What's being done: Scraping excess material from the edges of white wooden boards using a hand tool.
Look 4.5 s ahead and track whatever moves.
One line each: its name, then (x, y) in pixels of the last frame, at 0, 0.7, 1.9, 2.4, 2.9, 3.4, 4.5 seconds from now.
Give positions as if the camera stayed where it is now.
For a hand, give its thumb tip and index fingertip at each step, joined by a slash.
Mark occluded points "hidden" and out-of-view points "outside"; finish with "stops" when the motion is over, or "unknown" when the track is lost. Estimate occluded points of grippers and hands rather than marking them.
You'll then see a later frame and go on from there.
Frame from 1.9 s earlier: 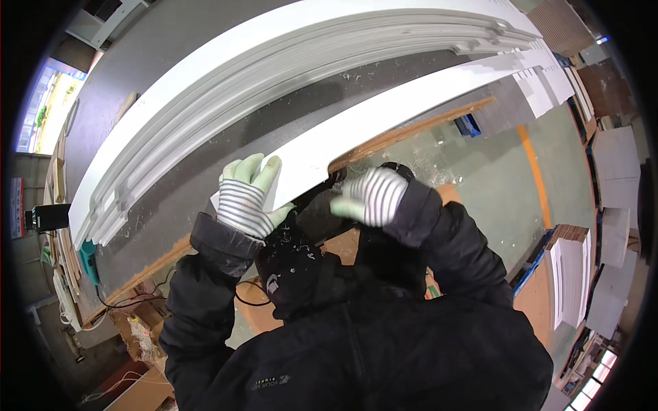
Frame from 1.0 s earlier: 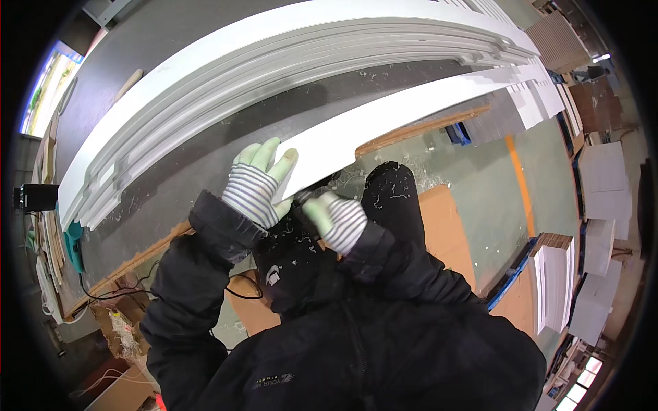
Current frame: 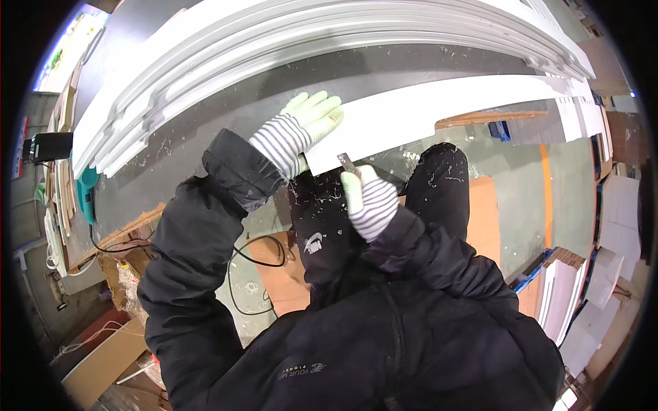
small metal scraper blade: (347, 164) (436, 111) (476, 107) (539, 105) (563, 127) (555, 156) hidden
long white notched board: (468, 96) (471, 90) (433, 91) (426, 90) (429, 95) (491, 82) (423, 86)
left hand: (317, 151)/(340, 113) (317, 161)/(330, 117) (313, 156)/(306, 106) (306, 156)/(296, 105) (297, 164)/(285, 110) (346, 163)/(366, 122) (346, 128)/(349, 127)
right hand: (332, 183)/(337, 184) (446, 128)/(450, 137) (493, 114)/(490, 129) (534, 111)/(529, 124) (560, 119)/(553, 130) (550, 157)/(538, 158) (489, 101)/(495, 85)

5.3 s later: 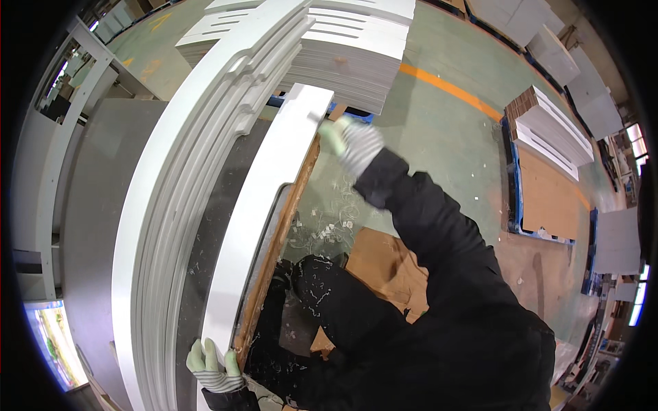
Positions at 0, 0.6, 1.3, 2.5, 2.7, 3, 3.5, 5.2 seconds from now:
small metal scraper blade: (316, 119) (356, 72) (282, 225) (297, 168) (258, 271) (288, 187) (269, 223) (257, 250)
long white notched board: (231, 272) (231, 273) (233, 273) (240, 273) (239, 269) (246, 267) (248, 254) (243, 267)
left hand: (228, 355)/(205, 342) (229, 354)/(206, 342) (235, 350)/(213, 339) (240, 348)/(213, 336) (242, 348)/(215, 337) (246, 335)/(219, 326) (246, 354)/(219, 343) (250, 370)/(212, 358)
right hand: (325, 125)/(339, 132) (355, 78)/(367, 96) (301, 210)/(308, 213) (305, 182)/(309, 188) (265, 272)/(278, 271) (288, 205)/(296, 227) (271, 239)/(273, 243) (258, 273)/(276, 279)

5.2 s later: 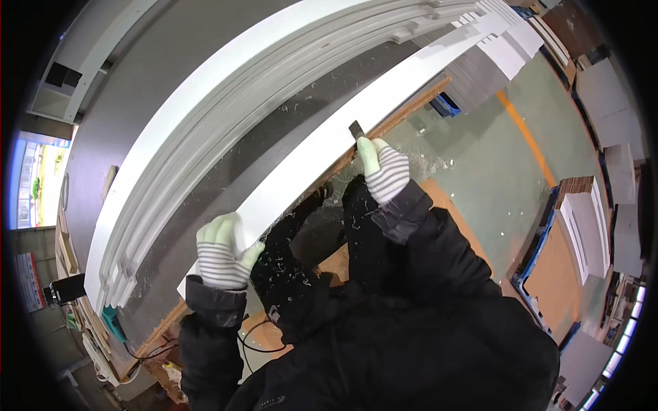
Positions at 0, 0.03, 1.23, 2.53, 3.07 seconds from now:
small metal scraper blade: (357, 132) (354, 132) (275, 227) (299, 203) (296, 208)
long white notched board: (334, 139) (331, 141) (320, 148) (317, 148) (302, 157)
left hand: (263, 247)/(236, 210) (265, 243)/(240, 207) (255, 254)/(237, 217) (248, 255)/(229, 223) (226, 260)/(224, 234)
right hand: (349, 148)/(350, 170) (341, 154)/(343, 172) (283, 234)/(301, 235) (299, 215)/(312, 220) (295, 220)/(305, 224)

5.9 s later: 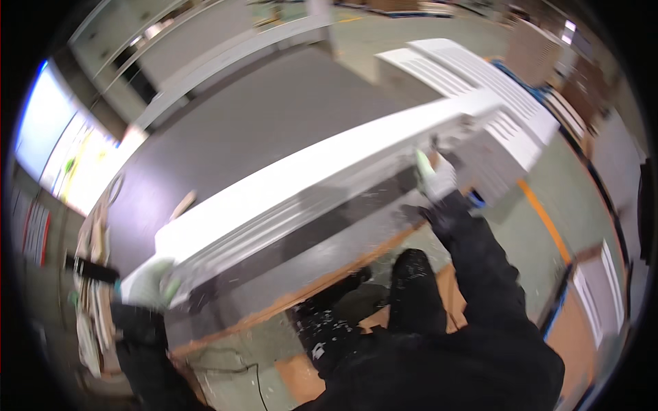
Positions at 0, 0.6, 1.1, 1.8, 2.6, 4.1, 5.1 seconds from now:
small metal scraper blade: (434, 144) (422, 218) (408, 202) (466, 245) (494, 178) (435, 222) (457, 202)
long white notched board: (324, 159) (436, 130) stops
long white notched board: hidden (364, 144) (342, 63) (371, 213) (398, 211) (390, 220) (394, 218)
left hand: (172, 278)/(167, 253) (281, 197)/(271, 175) (224, 116)/(225, 100) (266, 296)/(263, 267) (338, 271)/(332, 241) (343, 269)/(340, 239) (346, 266)/(341, 238)
right hand: (421, 154)/(424, 163) (407, 217)/(410, 216) (398, 204)/(406, 198) (464, 254)/(463, 247) (495, 180)/(494, 191) (449, 223)/(444, 231) (450, 218)/(454, 214)

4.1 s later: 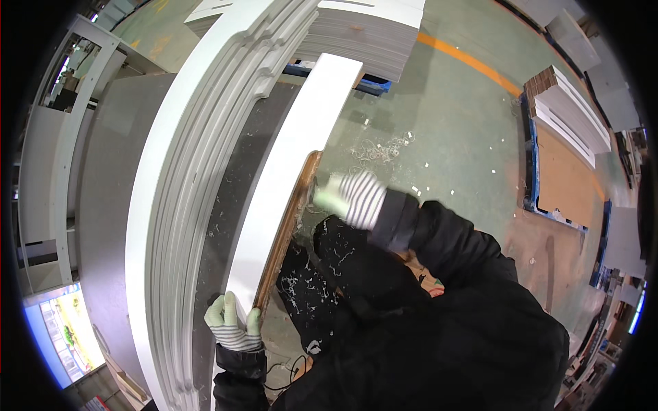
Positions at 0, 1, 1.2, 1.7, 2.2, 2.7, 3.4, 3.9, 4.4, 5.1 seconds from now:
small metal scraper blade: (311, 192) (324, 143) (325, 141) (337, 109) (347, 90) (290, 195) (270, 272) (260, 294) (266, 291) (287, 207)
left hand: (255, 311)/(226, 294) (256, 307)/(227, 291) (258, 307)/(227, 290) (255, 308)/(226, 292) (255, 309)/(227, 293) (259, 294)/(235, 278) (274, 290)/(241, 270) (278, 300)/(244, 282) (277, 299)/(247, 288) (274, 344)/(239, 332)
right hand: (328, 185)/(333, 189) (327, 171)/(332, 159) (323, 173)/(328, 160) (350, 112)/(362, 118) (351, 104)/(355, 119) (298, 210)/(309, 214) (278, 261)/(293, 251) (274, 287)/(267, 272) (277, 291)/(279, 281) (292, 224)/(302, 227)

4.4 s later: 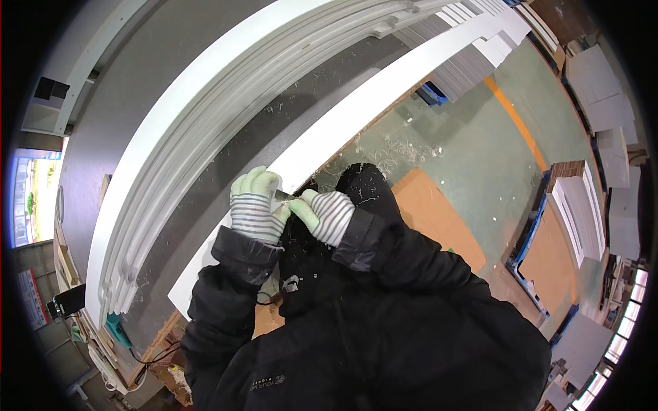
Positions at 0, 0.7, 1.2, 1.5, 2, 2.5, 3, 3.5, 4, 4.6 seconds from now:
small metal scraper blade: (284, 196) (349, 128) (286, 200) (284, 214) (328, 173) (314, 174) (298, 196) hidden hidden (382, 145)
long white notched board: (324, 139) (325, 128) (330, 121) (325, 124) (348, 102) (349, 104) (338, 112) (327, 115) (343, 106) (361, 105)
left hand: (287, 212)/(270, 182) (255, 262)/(229, 229) (265, 242)/(245, 207) (265, 238)/(246, 204) (269, 235)/(255, 190) (253, 217)/(248, 187) (264, 181)/(260, 185) (262, 183)/(259, 188) (253, 188)/(252, 191) (275, 253)/(264, 216)
right hand: (300, 198)/(299, 195) (347, 143)/(348, 154) (295, 200)/(308, 203) (297, 214)/(309, 211) (332, 184)/(343, 193) (317, 187)/(325, 200) (295, 209)/(300, 215) (252, 284)/(259, 278) (255, 264)/(261, 257) (367, 138)/(354, 142)

